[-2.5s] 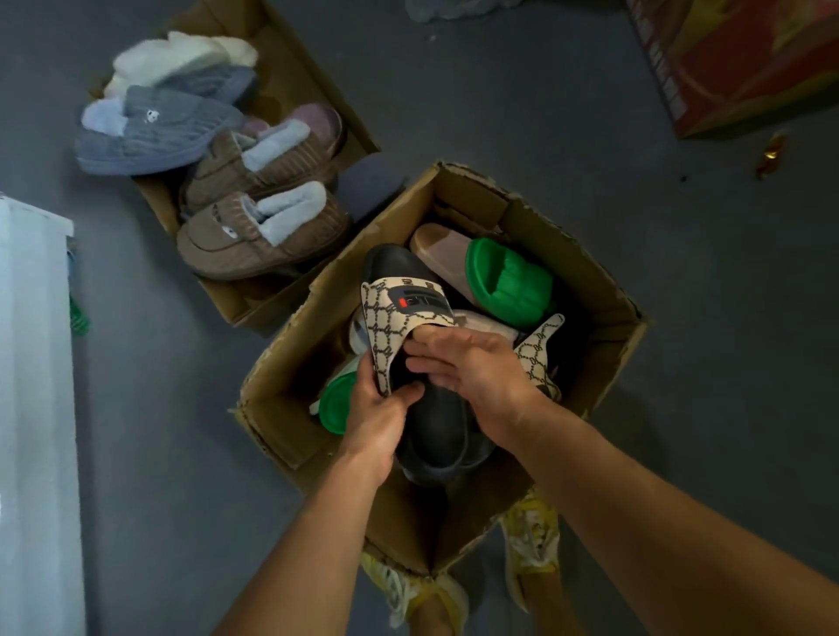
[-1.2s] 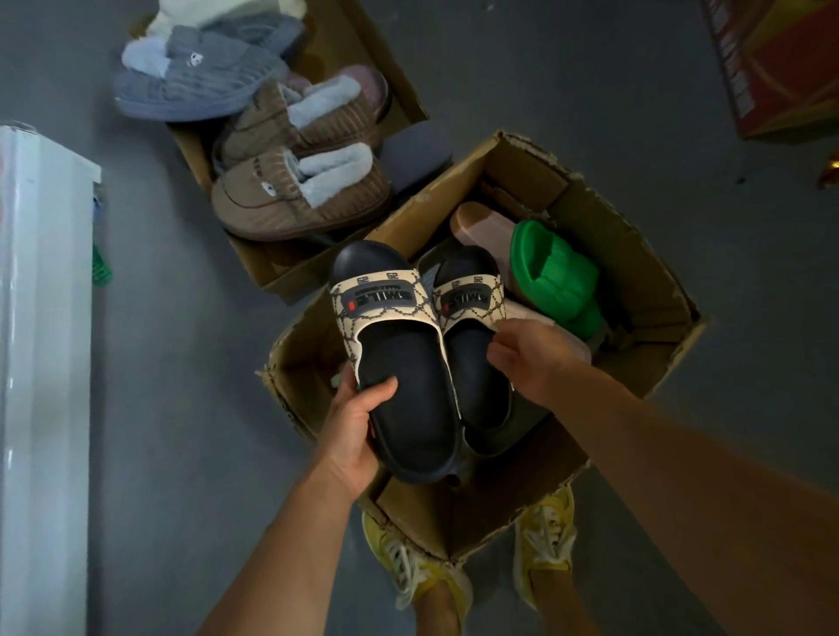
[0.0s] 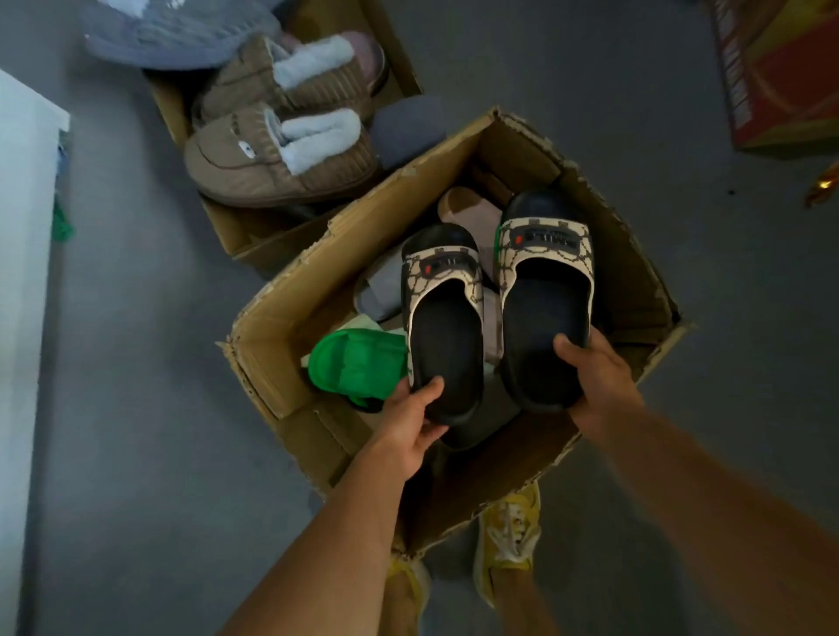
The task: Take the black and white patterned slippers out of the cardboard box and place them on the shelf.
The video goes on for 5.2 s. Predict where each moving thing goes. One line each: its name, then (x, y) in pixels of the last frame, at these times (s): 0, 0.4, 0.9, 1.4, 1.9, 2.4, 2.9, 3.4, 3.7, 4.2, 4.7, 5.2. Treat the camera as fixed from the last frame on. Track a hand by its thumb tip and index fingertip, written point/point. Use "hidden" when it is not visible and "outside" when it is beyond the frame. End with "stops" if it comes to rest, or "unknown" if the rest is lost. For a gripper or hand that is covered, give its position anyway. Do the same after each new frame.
black slipper with patterned strap: (544, 299) (526, 245) hidden hidden hidden hidden hidden hidden hidden hidden hidden hidden
black slipper with patterned strap: (443, 323) (375, 269) hidden hidden hidden hidden hidden hidden hidden hidden hidden hidden
left hand: (444, 383)/(437, 368) (388, 399)/(380, 357) unknown
right hand: (550, 339)/(562, 314) (542, 325)/(538, 278) unknown

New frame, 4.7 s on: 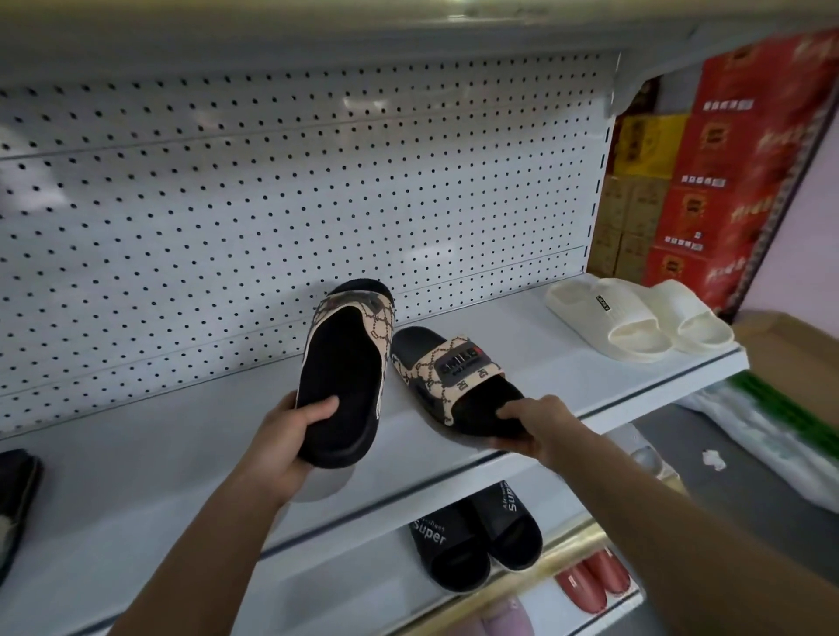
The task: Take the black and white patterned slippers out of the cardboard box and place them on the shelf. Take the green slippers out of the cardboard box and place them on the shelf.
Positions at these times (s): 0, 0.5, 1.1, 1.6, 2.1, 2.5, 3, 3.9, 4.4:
black slipper with patterned strap: (456, 382) (455, 416) (451, 388) (464, 383) (480, 383) (475, 395) (477, 442) hidden hidden
black slipper with patterned strap: (346, 371) (401, 383) (532, 316) (525, 354) (528, 360) (524, 364) (524, 364) hidden hidden
left hand: (340, 403)/(336, 386) (366, 406)/(386, 405) (440, 383)/(425, 374) (496, 436)/(443, 353) (508, 411)/(452, 350) (475, 420)/(462, 393) outside outside outside
right hand: (497, 419)/(513, 411) (537, 328)/(524, 370) (607, 346)/(587, 343) (577, 382)/(575, 403) (584, 379)/(592, 427) (603, 480)/(596, 513) outside unknown

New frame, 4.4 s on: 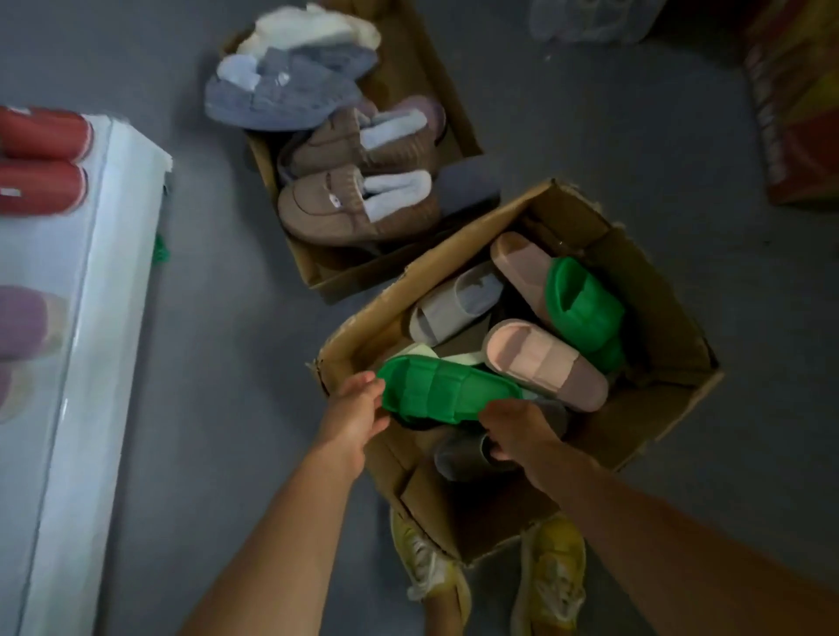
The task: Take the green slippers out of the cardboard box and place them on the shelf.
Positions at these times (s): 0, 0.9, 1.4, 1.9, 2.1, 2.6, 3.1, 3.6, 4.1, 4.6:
green slipper: (446, 391) (466, 367) (471, 368) (469, 359) (463, 351) (447, 380) (575, 365) (576, 385) (595, 331) hidden
green slipper: (585, 311) (585, 311) (573, 298) (597, 279) (595, 280) (511, 350) (512, 346) (513, 341) (502, 297) hidden
left hand: (381, 383)/(379, 374) (489, 363)/(463, 348) (493, 353)/(469, 339) (494, 350)/(465, 326) (493, 341)/(454, 320) (459, 366)/(438, 347) (496, 340)/(496, 347) (520, 342)/(521, 350) (514, 327)/(521, 332) unknown
right hand: (475, 418)/(485, 413) (493, 360)/(477, 359) (581, 324)/(580, 288) (587, 290)/(592, 275) (568, 257)/(585, 236) (533, 317)/(530, 298) (597, 380)/(606, 369) (587, 412)/(605, 404) (621, 385)/(639, 348) unknown

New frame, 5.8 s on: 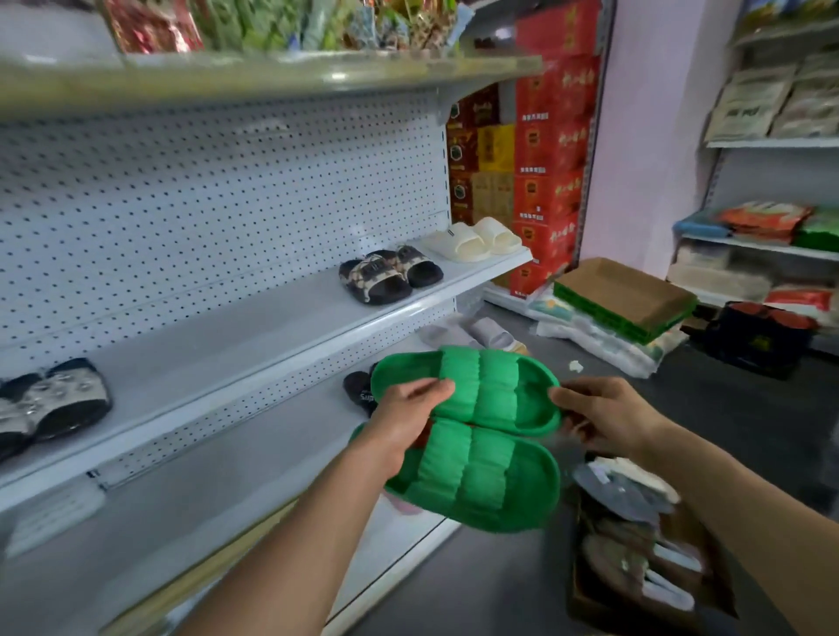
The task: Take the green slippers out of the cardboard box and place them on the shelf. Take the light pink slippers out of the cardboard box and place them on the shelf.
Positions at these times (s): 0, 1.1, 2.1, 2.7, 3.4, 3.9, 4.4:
green slipper: (461, 475) (212, 394) (230, 340) stops
green slipper: (467, 389) (280, 319) stops
left hand: (466, 379)/(452, 383) (194, 356)/(193, 327) (236, 298)/(236, 284) (393, 381)/(397, 380) (687, 612)/(693, 612) outside outside
right hand: (550, 395)/(544, 397) (298, 340)/(305, 338) (326, 357)/(328, 351) (468, 400)/(465, 394) outside outside outside

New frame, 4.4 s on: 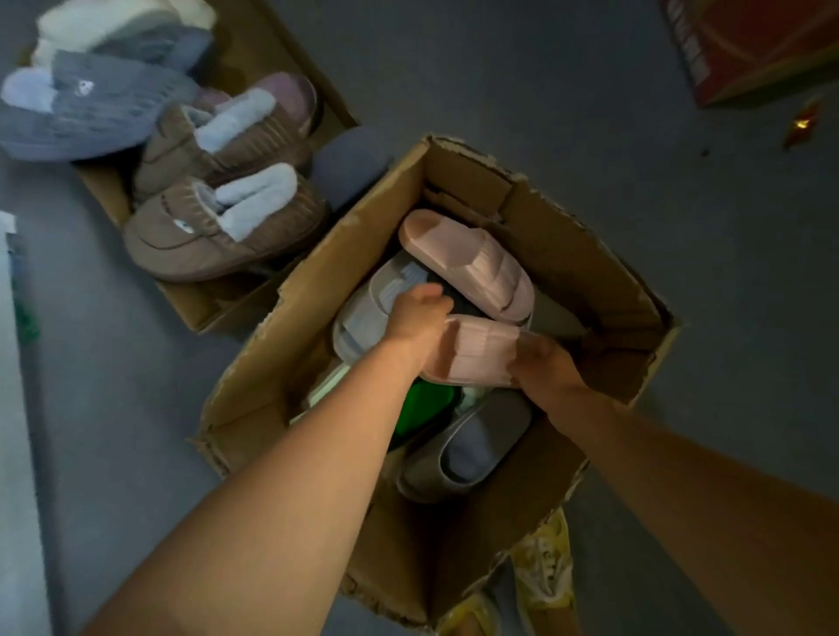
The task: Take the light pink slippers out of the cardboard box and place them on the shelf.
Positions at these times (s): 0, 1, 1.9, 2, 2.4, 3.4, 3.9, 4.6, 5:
light pink slipper: (468, 265) (414, 308) (315, 353) (292, 360) hidden hidden hidden hidden hidden
light pink slipper: (480, 351) (488, 354) (445, 327) (444, 320) hidden hidden hidden hidden hidden
left hand: (446, 301)/(443, 290) (408, 305)/(411, 326) (418, 382)/(396, 351) (406, 400)/(390, 351) unknown
right hand: (508, 361)/(516, 346) (503, 371)/(513, 360) (410, 382)/(409, 355) (406, 391)/(399, 354) unknown

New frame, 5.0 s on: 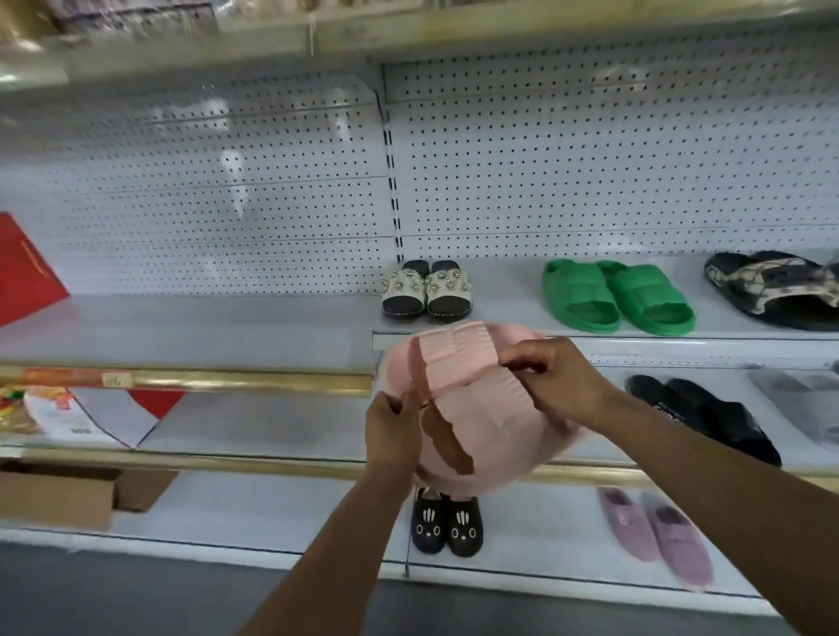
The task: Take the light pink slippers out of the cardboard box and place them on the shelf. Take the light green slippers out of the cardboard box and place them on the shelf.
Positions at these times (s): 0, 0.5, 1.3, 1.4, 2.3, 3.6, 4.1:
light pink slipper: (492, 433) (355, 363) (282, 308) (309, 309) (334, 318) hidden hidden
light pink slipper: (456, 358) (321, 316) (253, 310) (261, 312) (289, 315) hidden hidden
left hand: (412, 388)/(417, 403) (289, 346)/(299, 354) (252, 328)/(259, 339) (259, 330)/(261, 339) (290, 340)/(304, 351) outside outside
right hand: (509, 378)/(497, 371) (407, 306)/(395, 302) (274, 330)/(279, 334) (303, 332)/(308, 335) (341, 356)/(341, 349) outside outside

